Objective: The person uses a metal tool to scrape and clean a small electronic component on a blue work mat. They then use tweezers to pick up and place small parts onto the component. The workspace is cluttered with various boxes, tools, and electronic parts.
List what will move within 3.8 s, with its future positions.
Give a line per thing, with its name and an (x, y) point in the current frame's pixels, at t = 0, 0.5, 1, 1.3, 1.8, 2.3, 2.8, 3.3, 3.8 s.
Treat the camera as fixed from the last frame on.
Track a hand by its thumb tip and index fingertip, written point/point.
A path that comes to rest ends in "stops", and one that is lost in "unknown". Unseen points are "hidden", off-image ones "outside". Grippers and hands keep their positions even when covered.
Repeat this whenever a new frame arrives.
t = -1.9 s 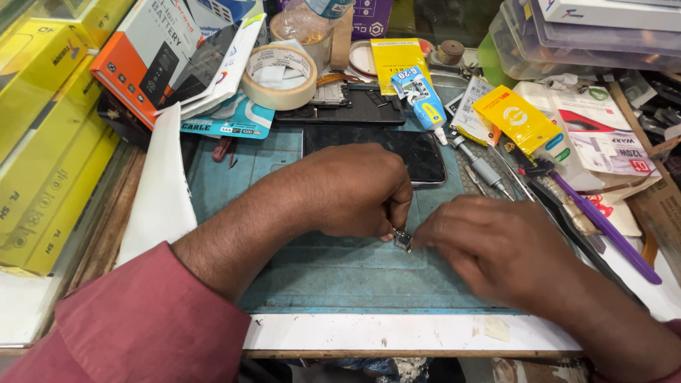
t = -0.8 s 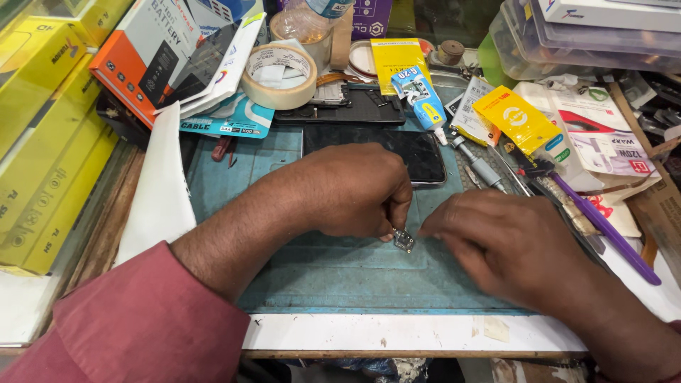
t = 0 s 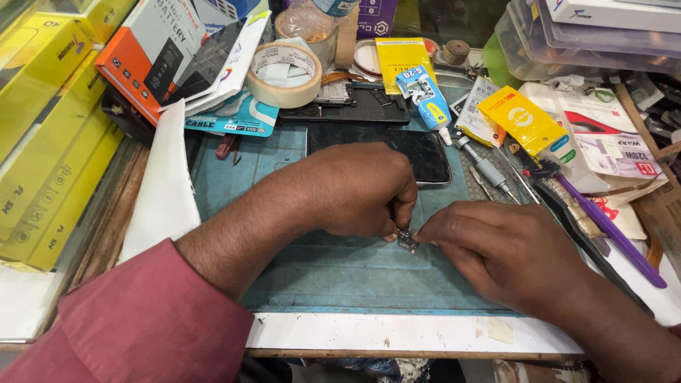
left hand: (389, 239)/(395, 228) (389, 240)/(395, 227) (390, 241)/(396, 228) (387, 240)/(396, 227) (386, 239)/(397, 228) (389, 240)/(397, 226) (389, 240)/(396, 226) (392, 235)/(400, 221) (386, 223)/(405, 218)
right hand: (440, 249)/(428, 239) (442, 256)/(426, 243) (440, 252)/(425, 239) (441, 247)/(428, 237) (439, 239)/(423, 222) (445, 246)/(428, 235) (439, 245)/(424, 230) (445, 234)/(435, 221) (447, 232)/(435, 215)

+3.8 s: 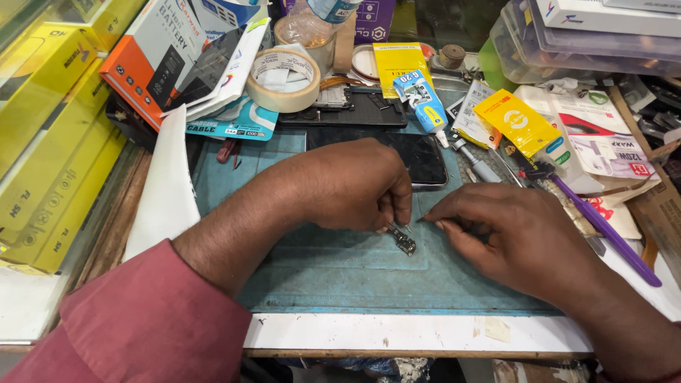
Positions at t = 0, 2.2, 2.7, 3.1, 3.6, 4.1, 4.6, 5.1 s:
small circuit board: (403, 242) (413, 233) (413, 234) (414, 233) (409, 230) (408, 231) (408, 237) (408, 237)
small metal scraping blade: (420, 220) (439, 215) (439, 215) (439, 215) (439, 215) (435, 229) (436, 235) (444, 235)
left hand: (382, 225)/(401, 219) (389, 223)/(391, 220) (387, 221)/(392, 219) (391, 229)/(392, 220) (385, 238)/(386, 222) (382, 245)/(389, 224) (382, 241)/(381, 229) (383, 238)/(384, 227)

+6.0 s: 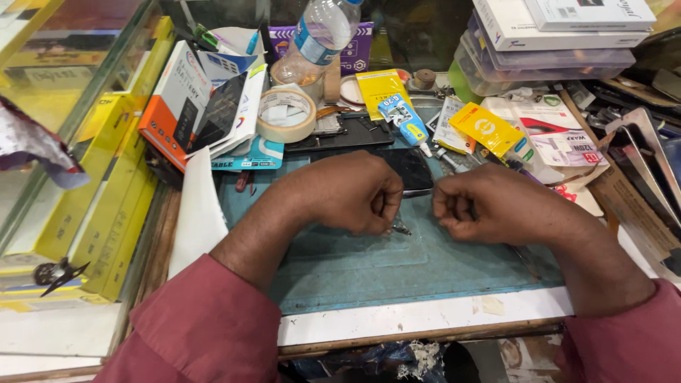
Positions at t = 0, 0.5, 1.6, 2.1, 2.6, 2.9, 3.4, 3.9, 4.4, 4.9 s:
small circuit board: (401, 228) (403, 240) (398, 224) (408, 233) (405, 234) (404, 234) (407, 233) (402, 239) (400, 239) (397, 247)
small metal scraping blade: hidden hidden (414, 215) (433, 214) (439, 220) (439, 220) (439, 220) (439, 220) (439, 220) hidden
silver metal tweezers: (495, 185) (495, 185) (495, 185) (495, 185) (495, 185) (495, 185) (499, 188) (499, 146) (499, 119) (455, 186)
left hand: (379, 231)/(381, 222) (386, 231)/(397, 229) (396, 216)/(394, 210) (391, 228)/(390, 221) (385, 233)/(388, 220) (384, 234)/(388, 221) (385, 231)/(393, 222) (383, 227)/(391, 222) (385, 222)/(396, 220) (385, 229)/(396, 228)
right hand: (446, 232)/(444, 218) (449, 227)/(428, 222) (431, 228)/(427, 216) (434, 231)/(416, 208) (499, 147)/(489, 133) (503, 158)/(498, 141) (488, 183)/(497, 173) (510, 159)/(517, 138) (499, 147)/(502, 92) (428, 216)/(433, 199)

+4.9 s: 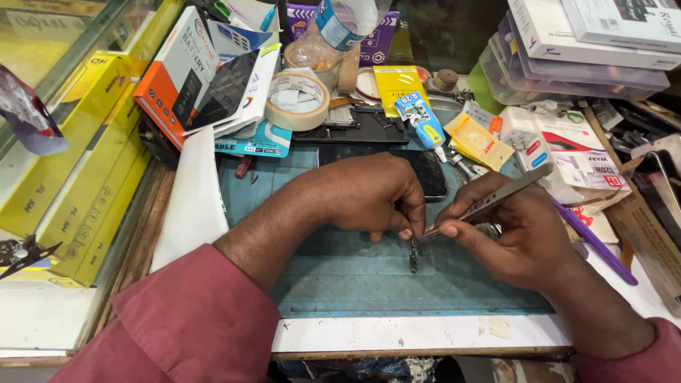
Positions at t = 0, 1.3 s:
small circuit board: (414, 256) (454, 204)
silver metal tweezers: (490, 201) (474, 208)
left hand: (403, 236)/(415, 237) (440, 180)/(451, 180)
right hand: (451, 227)/(459, 210) (479, 234)/(486, 225)

